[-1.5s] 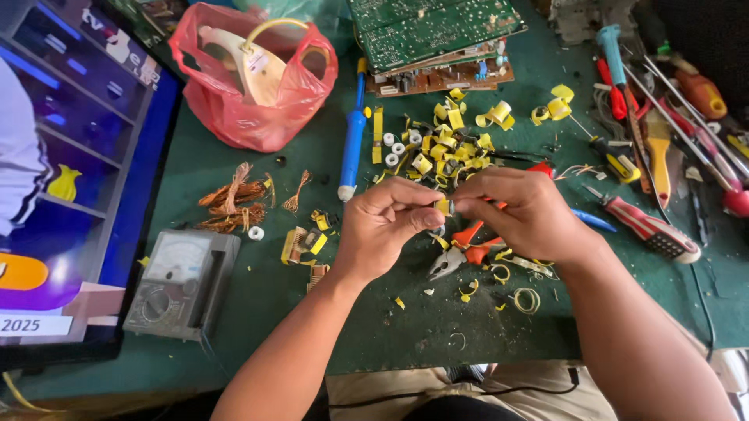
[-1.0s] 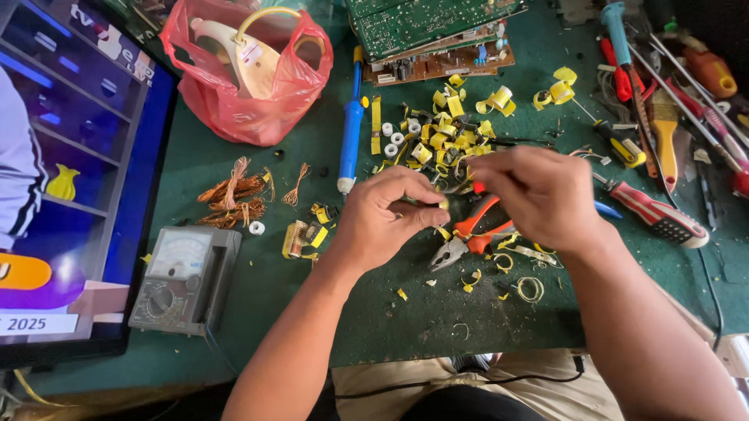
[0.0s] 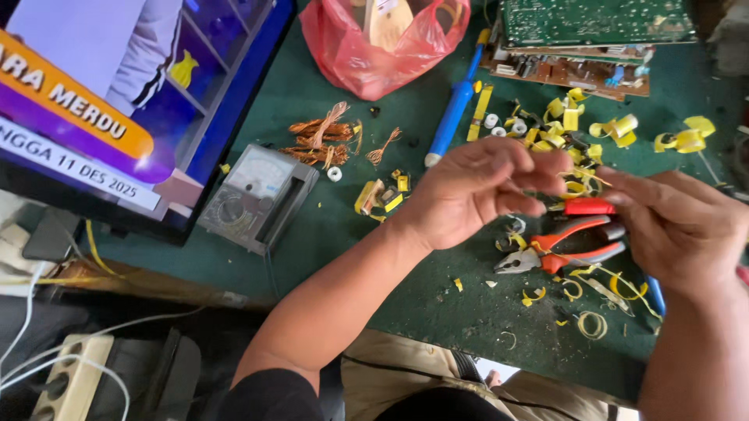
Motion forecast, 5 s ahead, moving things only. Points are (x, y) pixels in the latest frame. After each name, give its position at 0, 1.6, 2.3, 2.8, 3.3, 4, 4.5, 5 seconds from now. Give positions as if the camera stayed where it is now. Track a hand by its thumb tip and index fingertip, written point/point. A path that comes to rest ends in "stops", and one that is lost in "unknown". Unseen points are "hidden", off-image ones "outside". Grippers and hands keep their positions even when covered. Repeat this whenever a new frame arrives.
small bundle of thin copper wire: hidden hidden hidden (573, 192) (553, 188) (558, 193) (566, 189) (544, 203)
right hand: (606, 189)/(609, 170) (561, 246)/(552, 232) (546, 211)/(536, 191) (581, 205)/(580, 195) (542, 208)/(556, 186) (561, 205)/(562, 196) (573, 203)/(574, 192) (549, 211)/(552, 203)

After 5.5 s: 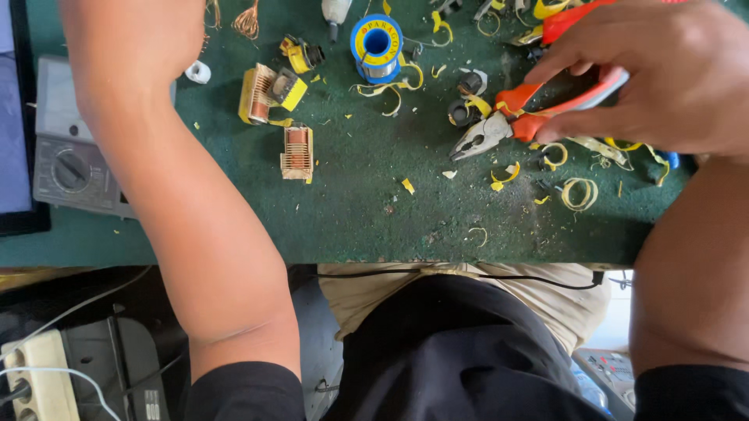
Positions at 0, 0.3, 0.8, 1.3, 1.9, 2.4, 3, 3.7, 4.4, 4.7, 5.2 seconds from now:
small black coil wrapped in yellow tape: (467, 111) (467, 111) (467, 111) (467, 111) (480, 95) (494, 80) (519, 168) (513, 169) (485, 206) (470, 226) (512, 261)
red utility knife: (568, 22) (568, 22) (568, 22) (568, 22) (568, 22) (568, 22) (580, 25) outside (548, 174) (549, 243) (572, 266)
small bundle of thin copper wire: (316, 16) (235, 11) stops
long yellow-green tape strip: (650, 154) (650, 154) (532, 102) hidden hidden hidden hidden hidden hidden hidden hidden
left hand: outside outside (387, 83)/(402, 25) (398, 95)/(420, 36) (462, 103)/(490, 84) (475, 97)/(513, 72) (516, 179)/(525, 160) (507, 193)/(514, 170) unknown
right hand: (543, 130)/(537, 79) outside (565, 116)/(557, 101) outside outside outside (592, 20)/(569, 8) outside (524, 207)/(553, 196) (541, 268)/(510, 241) (564, 284)/(587, 245)

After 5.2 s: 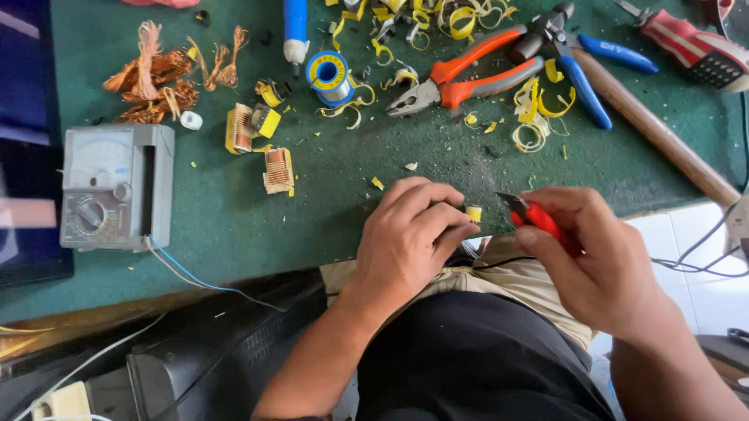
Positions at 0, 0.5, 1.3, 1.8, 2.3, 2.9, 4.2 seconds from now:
red utility knife: (538, 220) (550, 240) (542, 234) (537, 231) (533, 230) hidden (518, 263)
left hand: (479, 219)/(461, 219) (479, 219)/(471, 205) (479, 220)/(474, 204) (471, 216)/(471, 204) (467, 215)/(471, 207) (470, 221)/(470, 210) (460, 239)/(448, 212)
right hand: (529, 233)/(541, 193) (533, 250)/(531, 215) (535, 239)/(506, 219) (525, 241)/(497, 223) (525, 243)/(489, 224) (538, 239)/(504, 220) (504, 273)/(489, 236)

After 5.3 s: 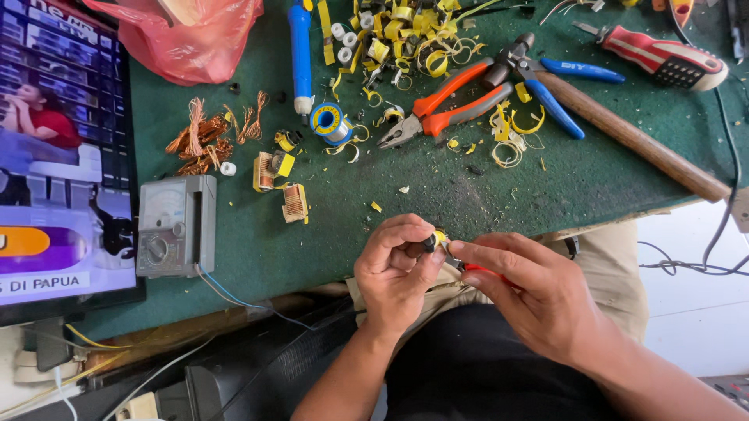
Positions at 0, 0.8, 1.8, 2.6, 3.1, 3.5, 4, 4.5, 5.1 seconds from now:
small black coil wrapped in yellow tape: (435, 241) (433, 238) (435, 242) (422, 234) (437, 240) (440, 242) (444, 246) (441, 247) (438, 243)
red utility knife: (482, 270) (485, 268) (479, 265) (541, 213) (500, 270) (497, 271) (500, 260) (491, 256) (499, 247)
left hand: (438, 251)/(424, 238) (436, 250)/(422, 228) (443, 253)/(429, 240) (426, 255)/(416, 231) (443, 254)/(426, 239) (443, 258)/(430, 242) (444, 260)/(441, 243) (450, 262)/(433, 247) (447, 257)/(432, 246)
right hand: (471, 280)/(456, 251) (460, 276)/(449, 245) (462, 277)/(447, 229) (539, 224)/(518, 181) (476, 284)/(466, 222) (474, 284)/(453, 230) (492, 259)/(455, 235) (485, 258)/(453, 231) (491, 251)/(466, 221)

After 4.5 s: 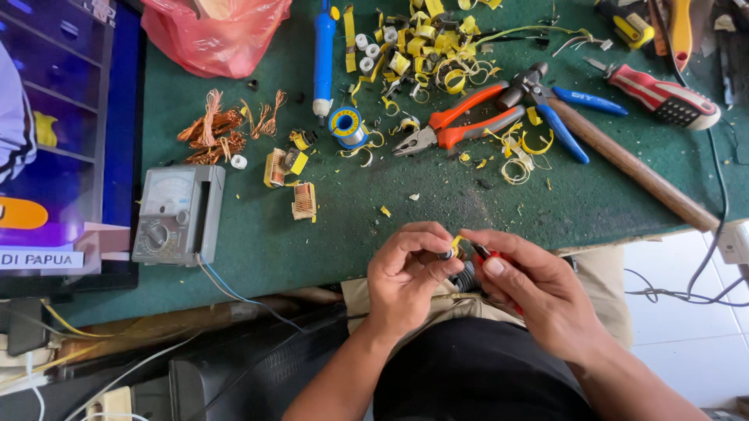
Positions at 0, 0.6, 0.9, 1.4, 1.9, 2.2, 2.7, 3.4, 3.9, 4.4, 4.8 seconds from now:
small black coil wrapped in yellow tape: (449, 249) (447, 246) (440, 241) (444, 247) (441, 244) (428, 237) (425, 232) (447, 254) (475, 269) (466, 266) (452, 259)
red utility knife: (496, 262) (504, 254) (503, 263) (520, 240) (531, 237) (526, 243) (553, 242) (541, 271) (520, 268) (524, 265) (507, 280)
curled yellow tape strip: (456, 241) (460, 235) (456, 236) (473, 227) (480, 221) (474, 223) (526, 205) (511, 200) stops
left hand: (457, 265)/(442, 249) (454, 260)/(440, 248) (452, 263)/(430, 243) (449, 261)/(437, 245) (447, 257)/(431, 239) (442, 253)/(421, 239) (418, 246)/(416, 231) (460, 280)/(434, 247) (478, 287)/(468, 262) (471, 286)/(456, 259) (461, 275)/(444, 251)
right hand: (490, 263)/(460, 236) (496, 257)/(473, 228) (499, 268)/(475, 235) (515, 251)/(498, 219) (526, 246)/(511, 213) (526, 253)/(510, 216) (552, 239)/(543, 188) (486, 279)/(491, 248) (481, 266)/(482, 273) (484, 269)/(485, 272) (505, 292)/(496, 263)

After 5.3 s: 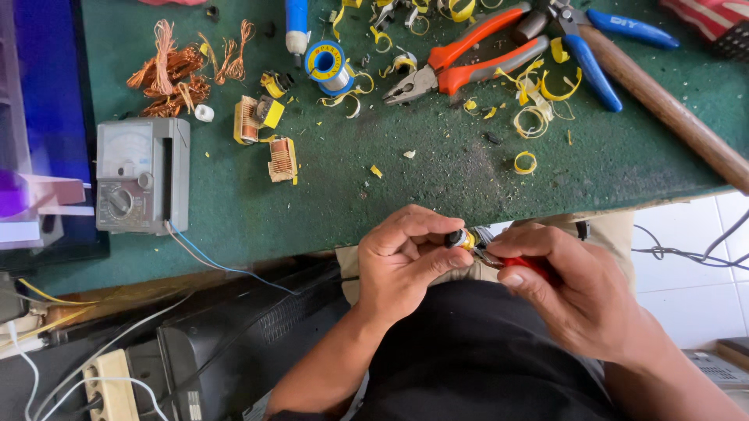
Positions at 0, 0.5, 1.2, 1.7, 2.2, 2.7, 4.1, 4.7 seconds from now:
small black coil wrapped in yellow tape: (461, 239) (463, 243) (456, 239) (465, 248) (466, 251) (476, 241) (462, 231) (455, 238)
red utility knife: (524, 267) (524, 273) (547, 273) (534, 279) (537, 275) (549, 246) (563, 300) (575, 246)
short yellow tape strip: hidden hidden hidden hidden hidden hidden (502, 258) (462, 263)
left hand: (466, 258)/(454, 230) (468, 260)/(456, 239) (464, 256)/(448, 233) (472, 266)/(456, 241) (474, 267)/(458, 243) (477, 251)/(472, 236) (462, 244)/(452, 226) (457, 254)/(450, 232)
right hand: (511, 280)/(499, 253) (502, 284)/(495, 260) (524, 285)/(524, 251) (509, 298)/(498, 248) (509, 293)/(501, 245) (516, 253)/(496, 225) (565, 283)/(524, 272) (513, 289)/(531, 194)

